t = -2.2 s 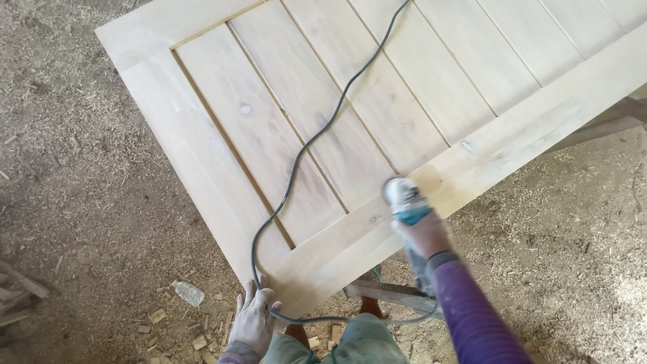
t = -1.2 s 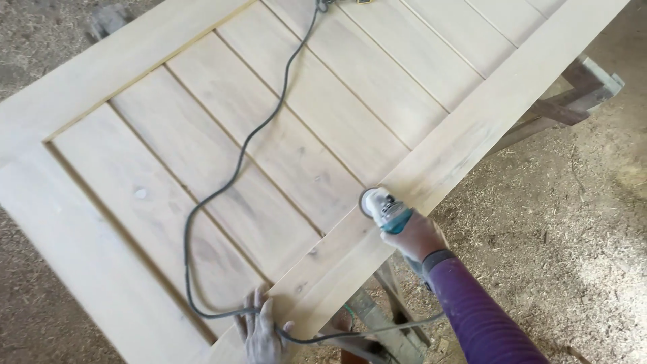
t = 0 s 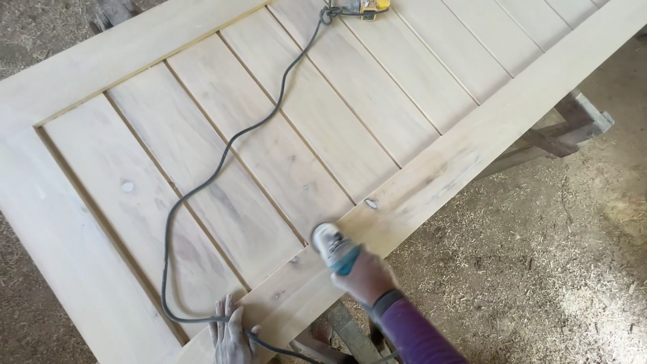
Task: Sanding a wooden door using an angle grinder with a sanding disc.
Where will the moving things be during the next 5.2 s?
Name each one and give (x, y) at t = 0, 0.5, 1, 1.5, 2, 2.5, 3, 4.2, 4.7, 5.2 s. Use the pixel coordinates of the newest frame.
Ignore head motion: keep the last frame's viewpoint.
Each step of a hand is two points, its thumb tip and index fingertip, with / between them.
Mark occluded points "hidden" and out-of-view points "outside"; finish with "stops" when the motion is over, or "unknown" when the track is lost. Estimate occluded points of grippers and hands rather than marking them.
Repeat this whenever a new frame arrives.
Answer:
teal and silver angle grinder: (344, 260) (377, 284) (434, 224) (481, 197) (412, 242) (422, 261) (476, 205) outside (365, 280) (461, 163)
black power cord: (212, 178) (226, 176) (230, 166) (228, 165) (224, 175) (242, 167) (231, 169) (217, 258) (234, 212) (221, 137)
left hand: (256, 323)/(237, 307) (289, 338)/(274, 320) (329, 303)/(313, 282) (327, 303)/(311, 281) (324, 302)/(309, 282) (323, 307)/(308, 285) (322, 304)/(305, 284) outside (291, 334)/(264, 313) (384, 225)/(359, 204)
right hand: (338, 273)/(354, 257) (370, 298)/(386, 278) (425, 238)/(433, 221) (463, 197)/(475, 196) (402, 253)/(412, 238) (417, 275)/(427, 259) (456, 212)/(467, 204) outside (364, 296)/(370, 282) (454, 179)/(459, 170)

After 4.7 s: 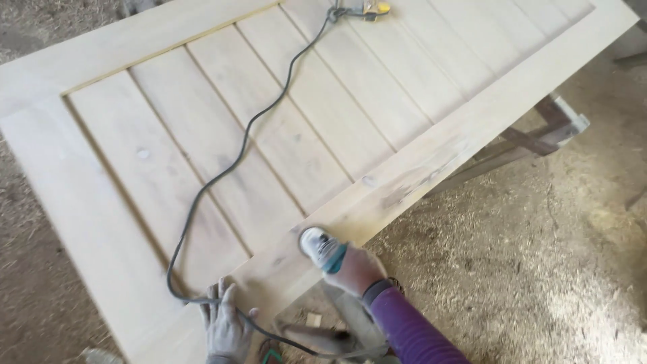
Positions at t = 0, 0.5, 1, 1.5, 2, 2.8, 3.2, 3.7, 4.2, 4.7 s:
teal and silver angle grinder: (333, 258) (431, 155) (498, 118) (440, 155) (382, 193) (484, 147) (517, 116) (465, 142) (413, 194) (502, 156)
black power cord: (210, 183) (203, 107) (223, 98) (223, 103) (217, 108) (241, 100) (244, 103) (237, 110) (233, 109) (264, 107)
left hand: (255, 307)/(230, 284) (356, 209)/(333, 188) (373, 194)/(349, 175) (372, 200)/(347, 179) (354, 196)/(324, 181) (411, 179)/(384, 163) (410, 179)/(383, 164) (408, 184)/(381, 169) (367, 211)/(344, 196) (437, 189)/(416, 170)
right hand: (330, 272)/(338, 261) (424, 169)/(429, 162) (483, 122)/(490, 125) (430, 163)/(431, 155) (386, 203)/(391, 185) (476, 158)/(480, 152) (504, 117)/(510, 118) (455, 147)/(458, 144) (418, 201)/(422, 191) (494, 166)/(494, 156)

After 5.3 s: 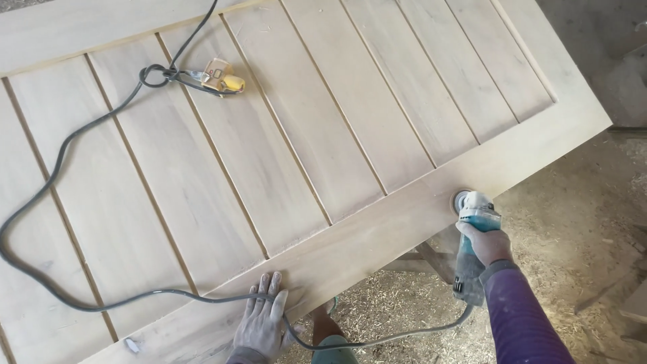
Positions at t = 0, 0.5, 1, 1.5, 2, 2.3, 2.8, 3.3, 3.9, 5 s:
teal and silver angle grinder: (477, 231) (409, 273) (351, 300) (224, 348) (339, 269) (422, 228) (494, 176) (463, 172) (388, 202) (439, 193)
black power cord: (8, 224) outside outside outside outside (74, 172) (238, 234) (221, 248) (70, 200) (185, 247)
left hand: (297, 324)/(283, 287) (301, 322)/(282, 289) outside/(213, 331) outside (232, 339)/(208, 311) (330, 294)/(313, 263) (372, 255)/(355, 226) (365, 266)/(343, 237) (334, 262)/(312, 237) (357, 246)/(332, 223)
right hand: (461, 229)/(472, 232) (390, 277)/(400, 268) (333, 314)/(346, 300) outside/(233, 348) (331, 286)/(337, 266) (411, 244)/(415, 229) (480, 180)/(487, 177) (451, 177)/(457, 174) (377, 212)/(385, 204) (432, 206)/(439, 197)

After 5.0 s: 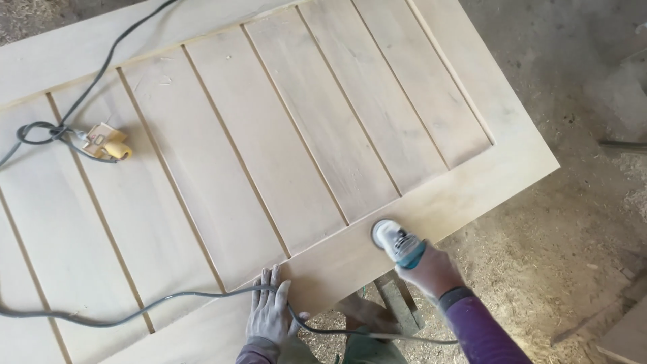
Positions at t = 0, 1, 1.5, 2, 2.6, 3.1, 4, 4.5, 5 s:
teal and silver angle grinder: (408, 252) (371, 242) (285, 281) (236, 337) (393, 239) (430, 217) (463, 193) (466, 177) (407, 241)
black power cord: (96, 324) outside outside outside (124, 303) (164, 292) (270, 277) (257, 274) (244, 267)
left hand: (307, 311)/(284, 281) (295, 322)/(271, 293) outside/(158, 357) outside (325, 306)/(305, 274) (344, 284)/(321, 258) (334, 281)/(309, 262) (344, 281)/(317, 256) (340, 279)/(312, 253)
right hand: (399, 268)/(409, 256) (358, 256)/(374, 244) (273, 301)/(291, 281) (243, 359)/(255, 326) (386, 256)/(402, 238) (421, 230)/(434, 218) (450, 197)/(454, 192) (452, 178)/(456, 173) (406, 248)/(414, 237)

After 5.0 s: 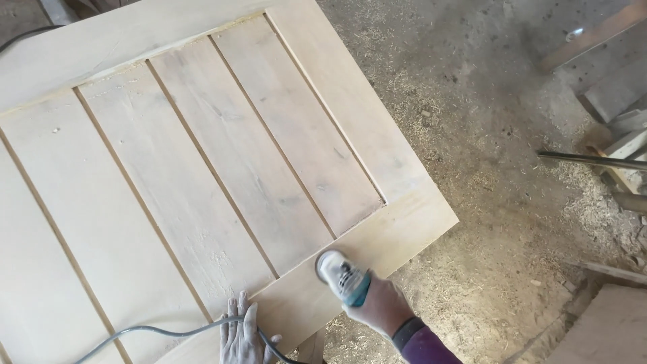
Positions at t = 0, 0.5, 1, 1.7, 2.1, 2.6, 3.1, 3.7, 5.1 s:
teal and silver angle grinder: (353, 287) (436, 225) (437, 227) (345, 291) (288, 349) (421, 287) (473, 220) (446, 239) (411, 253)
black power cord: (162, 332) (174, 335) (171, 333) (61, 346) (49, 356) (172, 346) (248, 316) (267, 310) (158, 348)
left hand: (278, 334)/(248, 304) (280, 328)/(248, 299) (282, 327)/(251, 301) (248, 358)/(221, 342) outside (318, 343)/(296, 306) (327, 322)/(301, 293) (328, 317)/(303, 291) (322, 303)/(293, 276)
right hand: (351, 296)/(361, 281) (419, 233)/(426, 224) (420, 229)/(427, 226) (329, 306)/(340, 290) outside/(306, 343) (410, 297)/(417, 283) (458, 223)/(463, 220) (436, 247)/(438, 237) (400, 267)/(406, 249)

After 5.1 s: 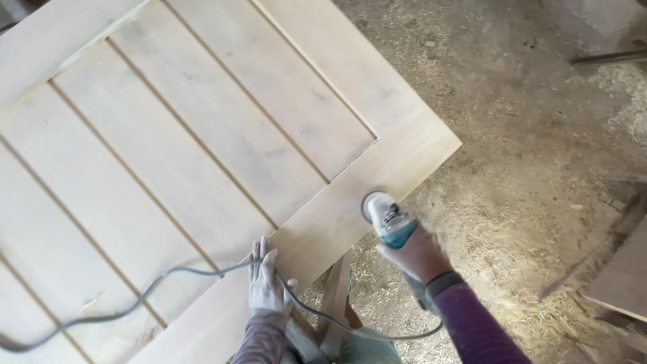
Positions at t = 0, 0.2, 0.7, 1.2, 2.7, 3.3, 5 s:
teal and silver angle grinder: (397, 232) (359, 256) (253, 316) (236, 297) (398, 201) (246, 272) hidden
black power cord: (136, 303) (112, 299) (32, 290) (21, 293) (41, 288) outside (0, 249)
left hand: (297, 276)/(274, 250) (264, 282)/(248, 256) outside/(152, 350) (169, 343)/(134, 331) (273, 255)/(240, 231) (119, 351)/(82, 345) (239, 227)/(204, 232)
right hand: (383, 245)/(394, 227) (350, 270)/(370, 251) (254, 331)/(271, 307) (236, 315)/(246, 296) (376, 207)/(397, 195) (227, 291)/(244, 274) unknown

